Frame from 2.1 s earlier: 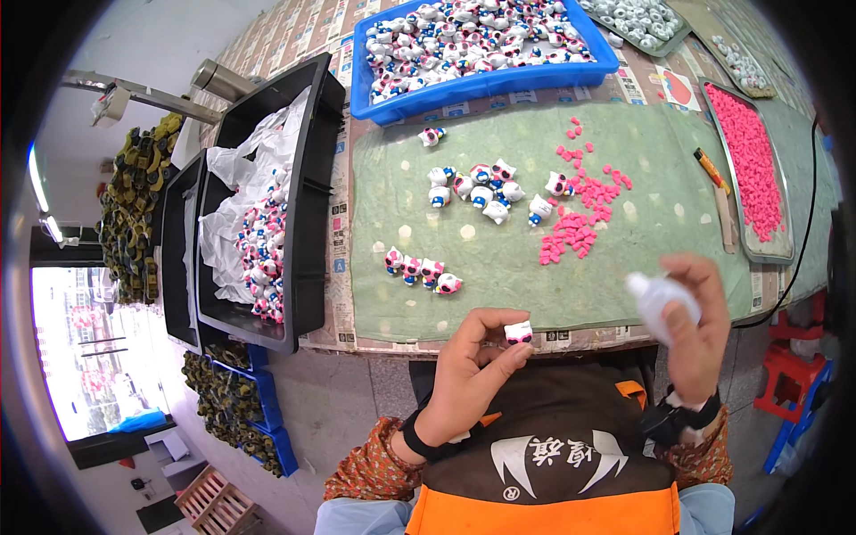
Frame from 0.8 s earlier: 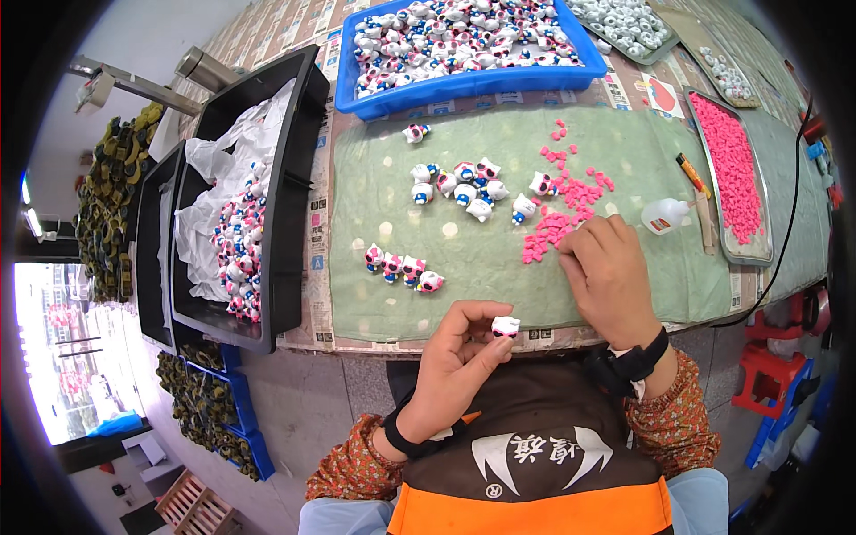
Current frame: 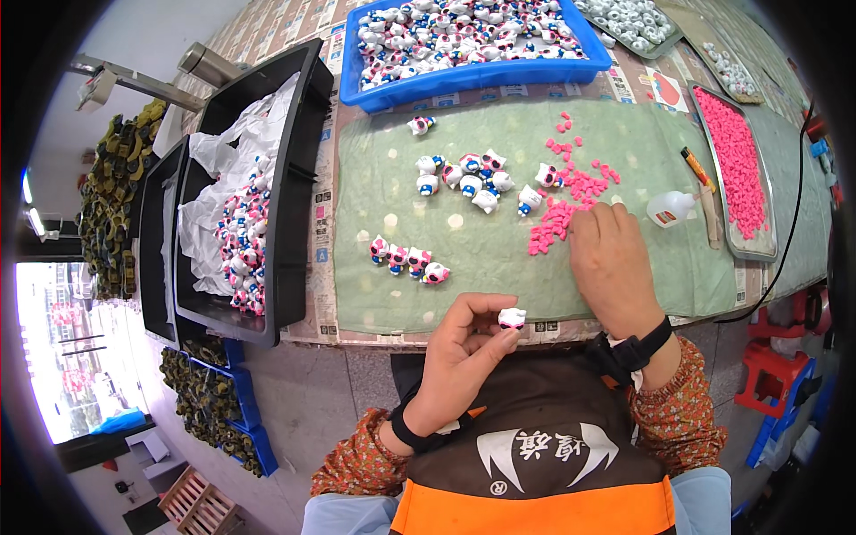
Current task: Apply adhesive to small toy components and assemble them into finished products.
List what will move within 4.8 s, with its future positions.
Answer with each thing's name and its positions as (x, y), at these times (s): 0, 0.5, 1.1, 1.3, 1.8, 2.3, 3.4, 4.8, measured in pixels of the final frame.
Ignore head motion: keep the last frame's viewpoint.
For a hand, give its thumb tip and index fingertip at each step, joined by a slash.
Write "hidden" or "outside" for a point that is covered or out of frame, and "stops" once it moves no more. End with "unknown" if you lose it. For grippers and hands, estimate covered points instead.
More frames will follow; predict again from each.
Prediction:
white cat figurine with sunglasses: (511, 318) (513, 319) (512, 317) (512, 317) (513, 319) (520, 326) (520, 328) (438, 260)
tiny pink bow: hidden hidden (570, 266) (564, 275) (550, 300) (532, 327) (526, 330) hidden
left hand: (510, 336)/(508, 302) (516, 337)/(511, 304) (513, 334)/(508, 301) (513, 335)/(508, 302) (512, 336)/(508, 302) (523, 343)/(515, 310) (517, 344)/(516, 312) (437, 192)/(416, 175)
right hand: (584, 243)/(582, 227) (583, 264)/(588, 259) (583, 271)/(587, 263) (578, 271)/(583, 263) (580, 274)/(586, 265) (542, 331)/(549, 321) (554, 326)/(546, 318) (668, 220)/(684, 187)

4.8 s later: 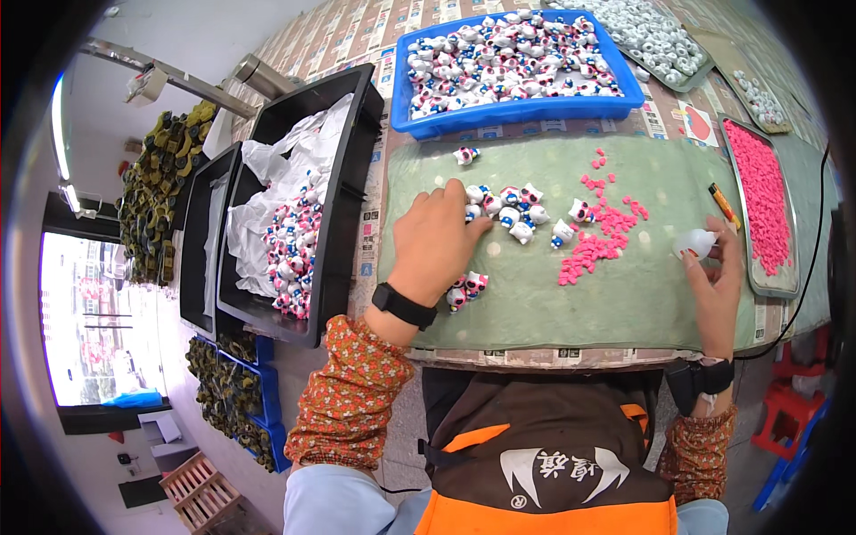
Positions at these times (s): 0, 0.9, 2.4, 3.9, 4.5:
small white glue bottle: (695, 245) (628, 372) (603, 385) (692, 249) (692, 249)
white cat figurine with sunglasses: hidden (528, 325) (534, 343) (528, 336) (536, 338)
left hand: (479, 219)/(461, 202) (524, 335)/(538, 304) (531, 357)/(537, 329) (525, 348)/(534, 318) (532, 352)/(542, 320)
right hand: (694, 255)/(710, 223) (602, 386)/(624, 344) (582, 396)/(593, 365) (637, 276)/(633, 261) (621, 277)/(624, 268)

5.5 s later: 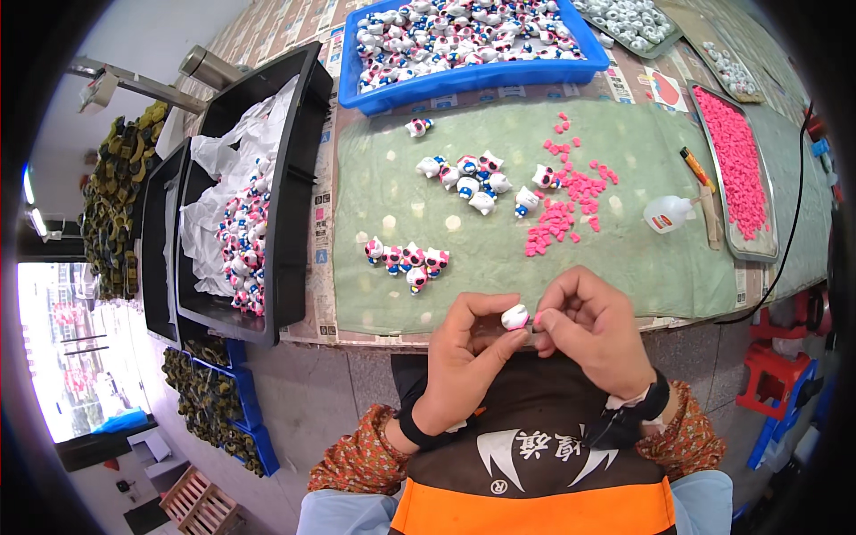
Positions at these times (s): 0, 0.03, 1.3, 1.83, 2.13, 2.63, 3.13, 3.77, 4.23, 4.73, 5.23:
small white glue bottle: (667, 213) (667, 213) (667, 213) (667, 213) (669, 212) (665, 266) (611, 361) (597, 363) (685, 229) (671, 201) (671, 201)
white cat figurine with sunglasses: (515, 317) (516, 318) (528, 329) (454, 261) stops
white cat figurine with sunglasses: (481, 201) (481, 201) (481, 201) (481, 201) (489, 222) (502, 263) (509, 314) stops
left hand: (518, 335)/(510, 299) (520, 336)/(512, 299) (527, 343)/(528, 311) (457, 266)/(460, 226) (474, 212)/(493, 188) (501, 280)/(505, 250) (509, 328)/(509, 299) stops
right hand: (549, 309)/(553, 304) (544, 313)/(548, 307) (540, 323)/(542, 315) (678, 262)/(685, 242) (671, 223)/(684, 193) (653, 281)/(656, 241) (581, 378)/(593, 337) (573, 371)/(581, 338) (676, 237)/(683, 195) (686, 222)/(707, 199) (596, 223)/(602, 218)

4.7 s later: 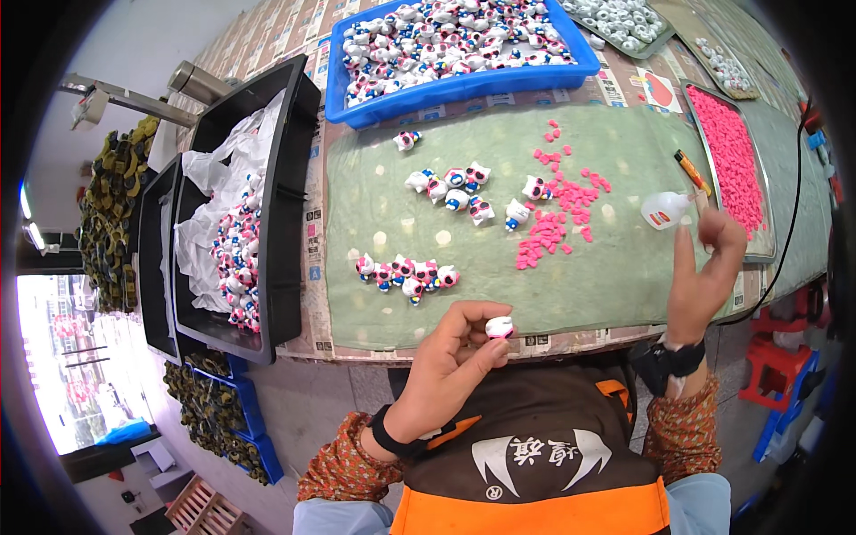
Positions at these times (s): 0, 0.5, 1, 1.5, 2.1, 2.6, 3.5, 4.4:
white cat figurine with sunglasses: (499, 328) (501, 332) (501, 327) (512, 336) (506, 333) (515, 336) (514, 332) (522, 347)
tiny pink bow: hidden hidden (546, 306) (525, 338) (540, 328) (524, 336) (519, 337) (527, 346)
left hand: (499, 345)/(503, 311) (501, 348)/(505, 315) (502, 344)/(503, 307) (512, 354)/(511, 315) (510, 349)/(504, 314) (517, 351)/(509, 321) (513, 349)/(507, 316) (518, 357)/(524, 326)
right hand: (680, 229)/(701, 204) (588, 232)/(594, 227) (556, 310)/(555, 298) (540, 341)/(540, 327) (546, 336)/(541, 321) (534, 341)/(537, 332) (535, 340)/(531, 330) (535, 344)/(542, 338)

